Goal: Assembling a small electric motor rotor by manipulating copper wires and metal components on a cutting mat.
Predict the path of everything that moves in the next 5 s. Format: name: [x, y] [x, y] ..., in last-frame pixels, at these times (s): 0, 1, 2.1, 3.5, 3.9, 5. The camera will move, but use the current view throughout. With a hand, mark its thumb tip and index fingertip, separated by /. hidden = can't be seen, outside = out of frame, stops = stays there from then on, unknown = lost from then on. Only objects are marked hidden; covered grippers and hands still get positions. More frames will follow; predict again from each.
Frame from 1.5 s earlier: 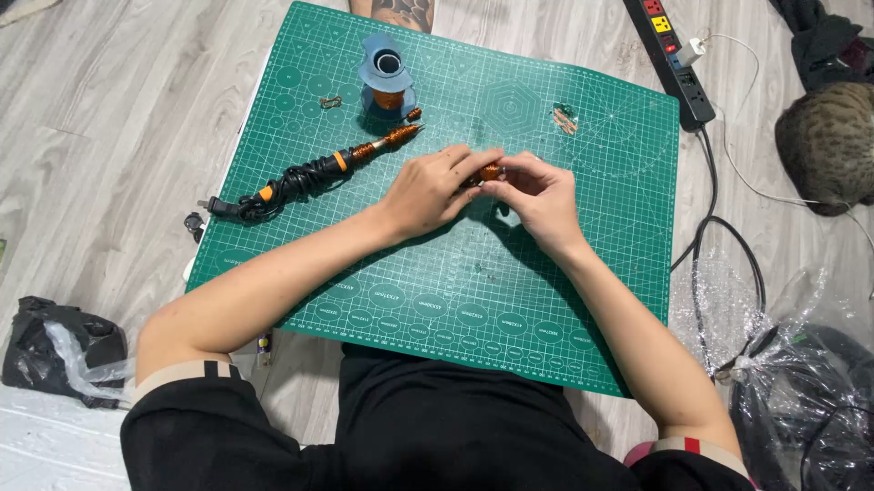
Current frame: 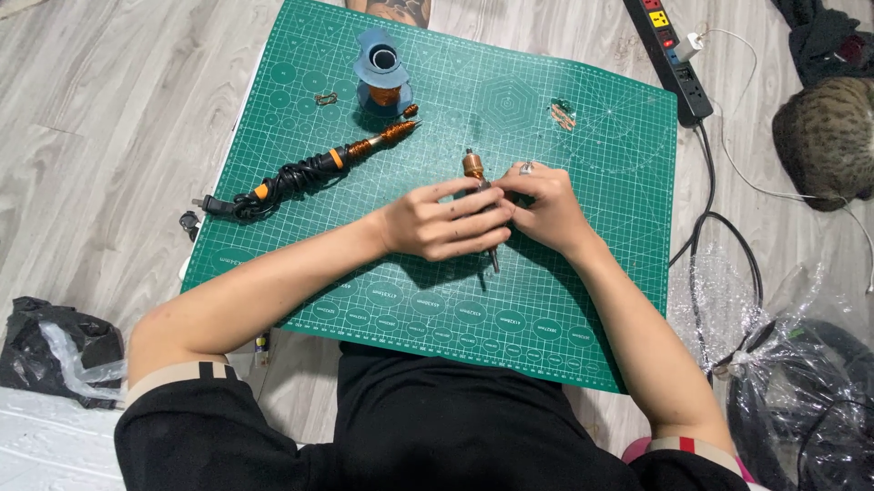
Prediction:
motor rotor with copper windings: [482, 205] [488, 208] [490, 211] [489, 220] [497, 228] [498, 227]
left hand: [497, 233]/[509, 231] [490, 229]/[505, 239] [485, 245]/[502, 249] [479, 243]/[497, 237] [485, 263]/[503, 252] [495, 271]/[503, 258]
right hand: [493, 194]/[493, 190] [496, 168]/[494, 169] [507, 162]/[490, 157] [518, 174]/[513, 178] [528, 186]/[518, 190] [532, 195]/[522, 175]

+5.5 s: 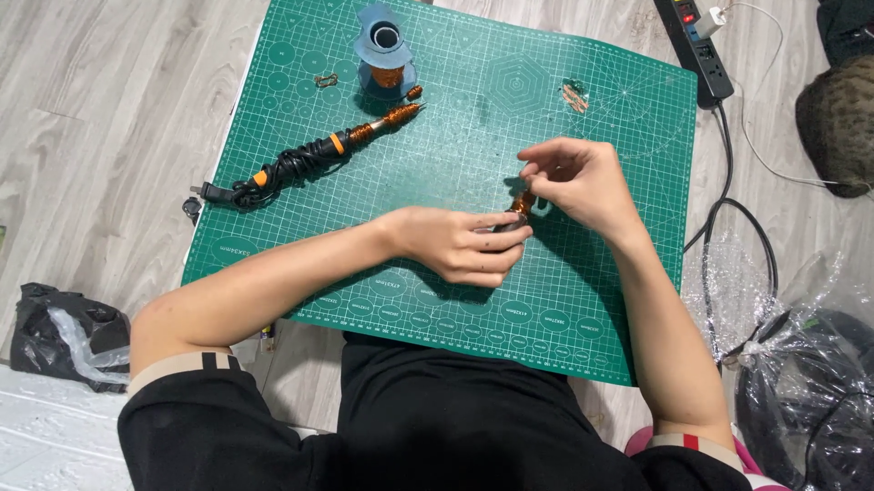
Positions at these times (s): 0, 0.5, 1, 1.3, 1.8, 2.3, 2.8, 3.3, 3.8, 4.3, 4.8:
motor rotor with copper windings: [507, 225] [504, 221] [505, 218] [500, 199] [503, 199] [510, 227] [500, 203] [504, 214] [502, 211] [507, 245] [497, 223]
left hand: [505, 265]/[506, 256] [509, 261]/[507, 251] [508, 259]/[506, 249] [513, 236]/[511, 225] [505, 243]/[512, 230] [501, 269]/[508, 260] [500, 242]/[517, 231] [506, 257]/[518, 246] [509, 247]/[523, 237] [495, 259]/[515, 276] [509, 244]/[537, 260]
right hand: [533, 182]/[522, 159] [526, 176]/[530, 157] [537, 178]/[529, 163] [556, 163]/[546, 141] [524, 198]/[527, 184] [529, 159]/[528, 157] [565, 135]/[557, 138] [521, 182]/[520, 175] [567, 131]/[568, 132] [530, 168]/[529, 161] [584, 120]/[584, 121]

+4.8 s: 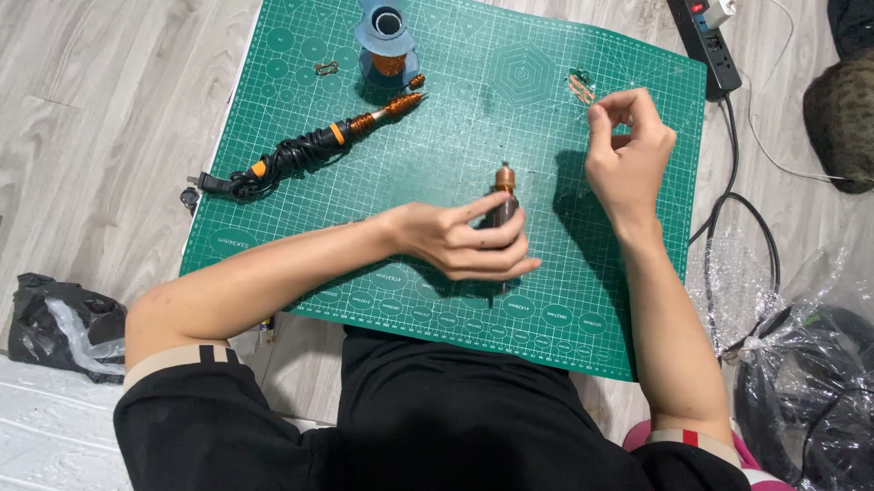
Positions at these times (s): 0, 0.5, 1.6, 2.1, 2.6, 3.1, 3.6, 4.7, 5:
motor rotor with copper windings: [504, 215] [511, 214] [514, 229] [509, 198] [509, 208] [509, 210] [511, 208] [489, 177] [481, 170]
left hand: [515, 238]/[544, 255] [506, 244]/[538, 255] [510, 260]/[531, 264] [519, 239]/[531, 231] [510, 234]/[534, 238] [505, 234]/[537, 239] [513, 240]/[534, 240] [509, 204]/[535, 190] [503, 193]/[533, 176]
right hand: [596, 110]/[596, 111] [530, 164]/[534, 97] [538, 150]/[540, 147] [570, 158]/[573, 161] [624, 110]/[629, 113] [535, 168]/[522, 147] [534, 180]/[535, 178] [552, 153]/[522, 156] [549, 174]/[528, 143]

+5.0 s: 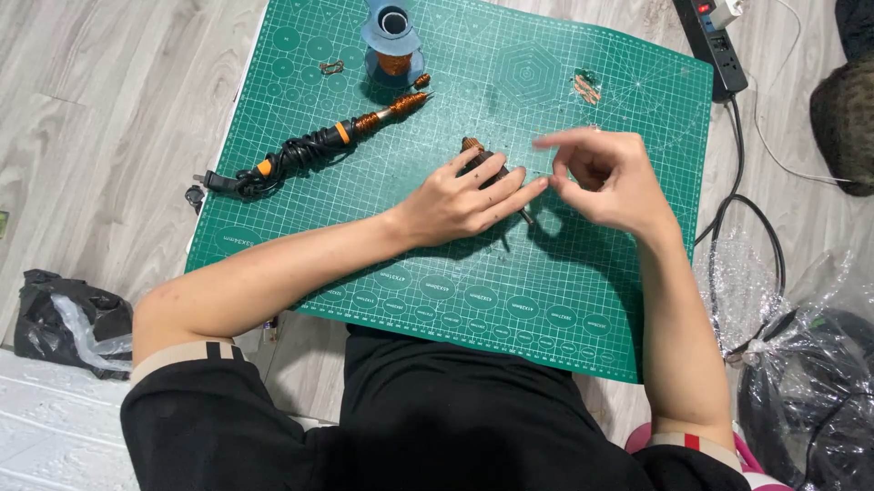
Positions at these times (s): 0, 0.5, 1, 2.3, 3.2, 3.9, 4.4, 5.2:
motor rotor with copper windings: [489, 169] [490, 172] [493, 179] [486, 166] [485, 191] [487, 188] [486, 194] [477, 164]
left hand: [511, 193]/[542, 177] [515, 196]/[534, 181] [515, 209]/[529, 193] [515, 175]/[527, 136] [506, 199]/[537, 177] [515, 201]/[524, 184] [520, 211]/[516, 195] [509, 161]/[513, 149]
right hand: [558, 175]/[537, 143] [559, 150]/[547, 151] [564, 142]/[547, 144] [538, 158]/[522, 164] [550, 142]/[526, 144] [551, 133]/[535, 131] [543, 149]/[524, 156] [536, 178]/[517, 185]

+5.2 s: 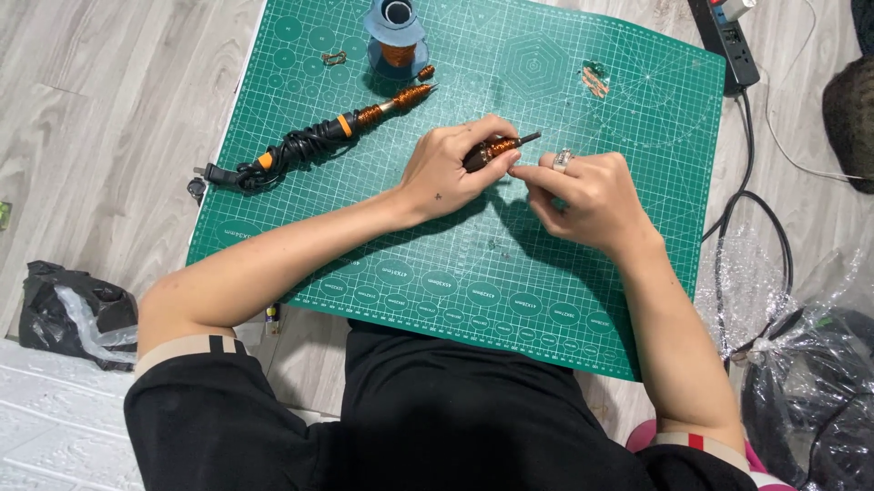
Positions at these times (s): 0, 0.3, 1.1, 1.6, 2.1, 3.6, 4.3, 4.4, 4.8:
motor rotor with copper windings: [479, 155] [478, 150] [482, 177] [481, 178] [471, 158] [479, 153] [481, 158] stops
left hand: [512, 153]/[517, 140] [510, 147]/[516, 137] [513, 177]/[518, 175] [512, 188]/[507, 178] [506, 158]/[516, 142] [509, 147]/[513, 142] [510, 155]/[515, 154] [511, 155]/[513, 153] [517, 167]/[514, 149]
right hand: [540, 170]/[520, 177] [539, 174]/[521, 186] [541, 169]/[517, 169] [542, 163]/[522, 157] [536, 161]/[516, 148] [535, 170]/[515, 174] [547, 156]/[513, 149] [551, 155]/[522, 145] [549, 149]/[524, 143]

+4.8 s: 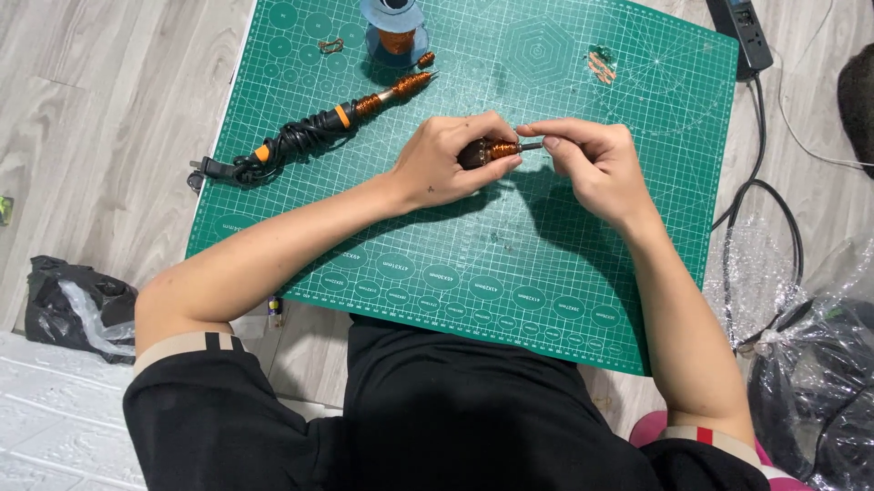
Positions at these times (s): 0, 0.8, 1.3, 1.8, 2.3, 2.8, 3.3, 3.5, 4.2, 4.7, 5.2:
left hand: [517, 158]/[514, 139] [512, 169]/[530, 153] [514, 153]/[512, 132] [509, 147]/[509, 130] [510, 148]/[507, 131] [510, 160]/[512, 135] [511, 159]/[510, 133] [513, 158]/[510, 137] [513, 153]/[509, 134] [512, 168]/[516, 144] [515, 167]/[514, 142]
right hand: [552, 139]/[525, 133] [539, 151]/[511, 141] [600, 116]/[568, 100] [641, 103]/[623, 96] [676, 108]/[692, 43] [520, 137]/[512, 126] [555, 136]/[561, 138] [575, 149]/[565, 136] [690, 102]/[691, 89] [531, 159]/[524, 151] [558, 145]/[556, 142]

